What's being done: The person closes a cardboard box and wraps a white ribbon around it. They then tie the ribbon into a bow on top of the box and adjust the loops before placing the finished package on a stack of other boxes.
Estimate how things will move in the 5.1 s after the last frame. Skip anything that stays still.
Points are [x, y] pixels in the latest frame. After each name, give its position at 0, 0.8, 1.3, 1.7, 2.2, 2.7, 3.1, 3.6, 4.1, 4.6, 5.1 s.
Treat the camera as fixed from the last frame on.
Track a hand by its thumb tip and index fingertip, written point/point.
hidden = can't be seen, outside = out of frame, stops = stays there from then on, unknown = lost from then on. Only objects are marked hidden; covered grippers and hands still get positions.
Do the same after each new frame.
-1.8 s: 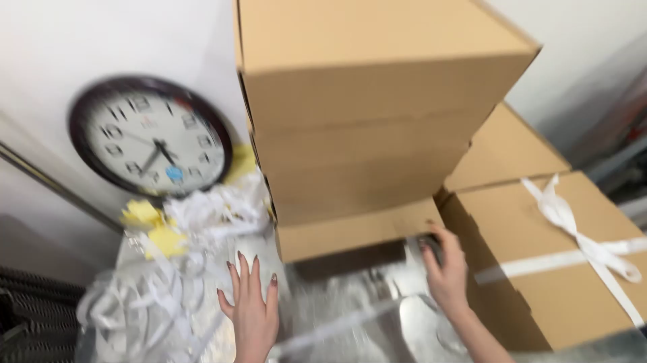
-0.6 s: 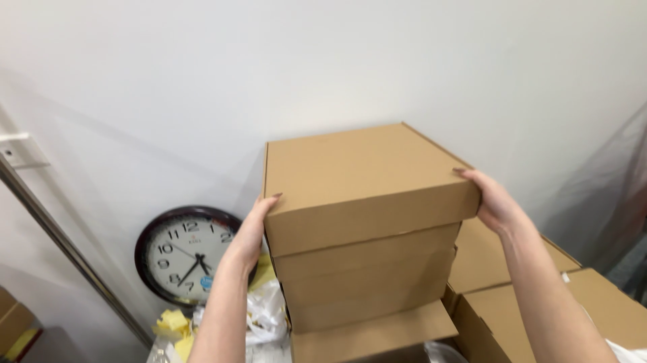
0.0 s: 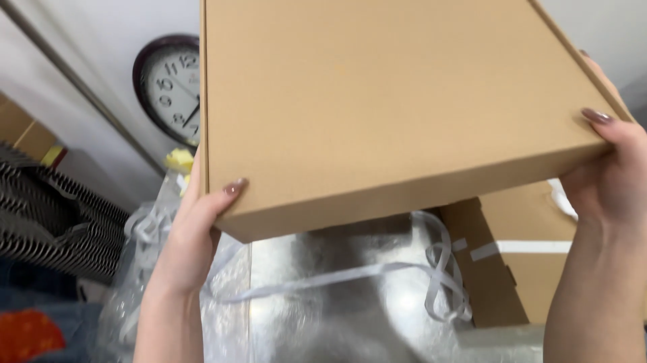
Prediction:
brown cardboard box: [389, 91] [339, 341] [328, 331] [325, 302] [330, 293] stops
long white ribbon: [364, 272] [364, 272] [364, 272] [364, 272] [364, 272] [432, 239] [404, 224] [371, 195] [339, 181] [423, 214] [403, 208]
left hand: [236, 185]/[228, 129] outside outside/[219, 360] outside/[231, 327] [214, 312]/[220, 326] [215, 290]/[216, 314] [210, 299]/[212, 302] [194, 278]/[199, 284] [174, 255]/[186, 262] [161, 226]/[176, 230] [165, 201]/[188, 192]
right hand: [596, 122]/[577, 64] outside outside/[451, 340] [419, 346]/[421, 306] [449, 298]/[440, 296] [423, 262]/[421, 277] [416, 260]/[413, 262] [429, 251]/[430, 252] [478, 220]/[464, 224] [550, 147]/[510, 167] [435, 95]/[403, 105]

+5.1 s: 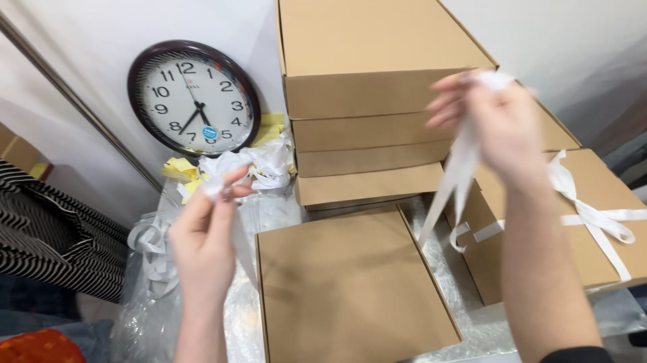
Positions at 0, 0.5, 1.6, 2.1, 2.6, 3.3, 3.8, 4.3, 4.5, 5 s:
long white ribbon: [453, 182] [295, 165] [320, 216] [297, 212] [308, 249] [334, 245] [317, 280] [322, 295] [330, 295] [335, 299]
left hand: [228, 192]/[245, 183] [297, 176]/[311, 177] [295, 199]/[297, 209] [197, 221]/[183, 240] [196, 285]/[185, 271] [325, 256]/[321, 269] [326, 338]/[317, 360] [342, 353]/outside [341, 352]/outside [341, 359]/outside
right hand: [468, 82]/[436, 93] [305, 230]/[309, 221] [331, 169]/[316, 209] [357, 161]/[336, 192] [343, 186]/[330, 216] [346, 188]/[332, 212] [300, 144]/[299, 171] [262, 157]/[283, 167] [279, 196]/[291, 193] [340, 294]/[328, 273]

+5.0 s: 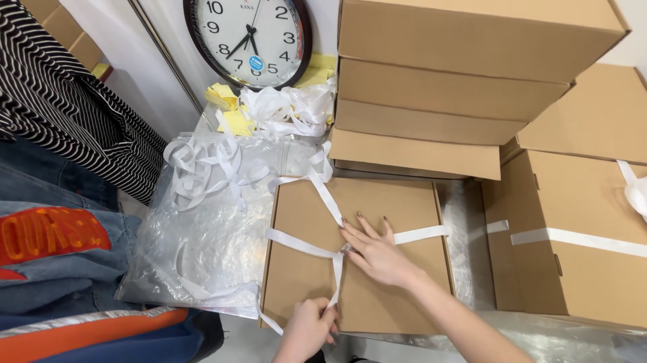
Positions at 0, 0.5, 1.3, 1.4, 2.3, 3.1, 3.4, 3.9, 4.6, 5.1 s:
long white ribbon: [340, 254] [337, 253] [339, 263] [342, 259] [349, 235] [346, 229] [347, 226] [348, 227] [348, 230] [349, 235]
left hand: [331, 310]/[336, 323] [321, 361]/outside [294, 357]/[293, 358] [294, 324]/[292, 324] [340, 201]/[341, 205] [327, 156]/[336, 164] [326, 150]/[333, 164] [324, 156]/[317, 163] [332, 163]/[330, 168] [361, 176]/[350, 175]
right hand: [347, 251]/[340, 228] [346, 248]/[336, 224] [331, 285]/[351, 291] [321, 290]/[342, 297] [356, 273]/[355, 282] [365, 288]/[356, 289] [378, 311]/[367, 314] [395, 346]/outside [376, 355]/[369, 362] [365, 346]/[358, 349]

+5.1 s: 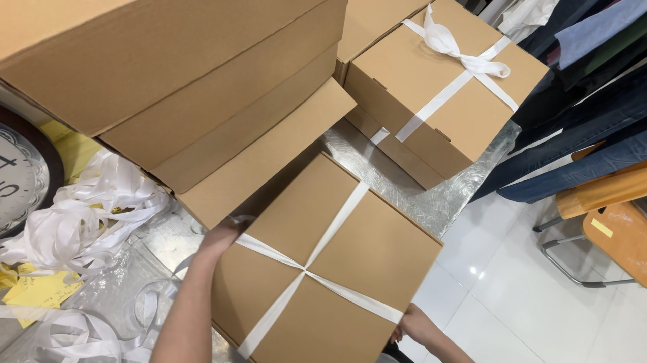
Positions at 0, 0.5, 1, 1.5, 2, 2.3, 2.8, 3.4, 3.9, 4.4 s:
brown cardboard box: [315, 268] [322, 270] [324, 275] [322, 272] [341, 279] [369, 276] [381, 269] [373, 270] [360, 262] [340, 222]
long white ribbon: [304, 270] [320, 273] [324, 276] [323, 273] [343, 277] [361, 268] [360, 252] [344, 248] [362, 228] [392, 195]
left hand: [262, 216]/[247, 219] [222, 223]/[205, 236] [273, 244]/[259, 233] [275, 235]/[255, 245] [295, 238]/[278, 260] [311, 240]/[300, 267] [309, 242]/[308, 261] outside/[252, 304] outside/[264, 344] [326, 357]/[248, 336]
right hand: [399, 327]/[399, 337] [400, 327]/[391, 332] [421, 332]/[421, 341] [436, 319]/[435, 338] [436, 315]/[446, 329] [463, 301]/[471, 315] [499, 277]/[506, 300] [486, 269]/[491, 299] [470, 255]/[468, 286] [463, 254]/[465, 286]

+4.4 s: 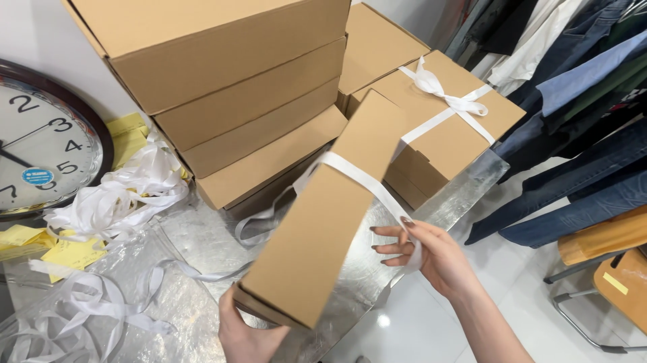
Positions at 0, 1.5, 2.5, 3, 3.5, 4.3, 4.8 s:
brown cardboard box: [323, 212] [252, 141] [239, 169] [288, 241] [319, 268] [313, 267] [326, 245]
long white ribbon: [354, 173] [321, 173] [335, 186] [392, 216] [412, 251] [374, 252] [364, 238]
left hand: [295, 314]/[234, 283] [231, 311]/[135, 258] [204, 323]/[123, 280] [245, 336]/[202, 300] [263, 331]/[248, 316] [252, 299]/[216, 298] [344, 227]/[350, 226]
right hand: [405, 223]/[405, 248] [306, 235]/[306, 217] [414, 269]/[426, 289] [525, 312]/[544, 341] [473, 302]/[511, 323] [360, 243]/[395, 266] [370, 248]/[391, 264]

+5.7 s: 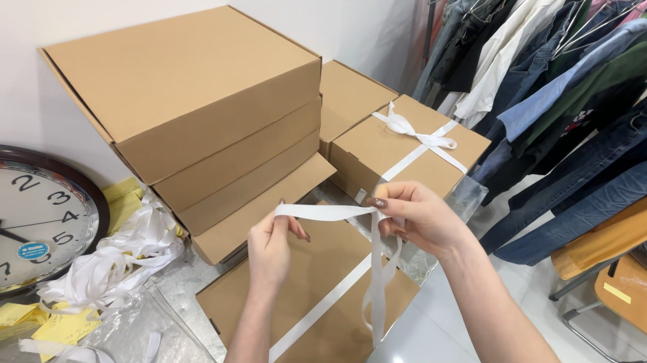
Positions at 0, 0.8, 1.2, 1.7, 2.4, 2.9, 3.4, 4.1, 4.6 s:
long white ribbon: [364, 217] [358, 237] [347, 218] [336, 203] [325, 183] [322, 182] [313, 187] [326, 184] [321, 182]
left hand: [283, 211]/[299, 237] [255, 186]/[267, 211] [251, 170]/[272, 198] [248, 152]/[274, 182] [291, 140]/[319, 157] [317, 152]/[341, 174] [317, 154]/[335, 181] [318, 176]/[314, 143] [310, 199]/[318, 154]
right hand: [372, 203]/[378, 217] [365, 178]/[364, 188] [355, 166]/[351, 182] [328, 157]/[322, 172] [318, 150]/[319, 166] [311, 135]/[310, 148] [326, 164]/[311, 145] [377, 113]/[366, 134] [374, 99]/[360, 121]

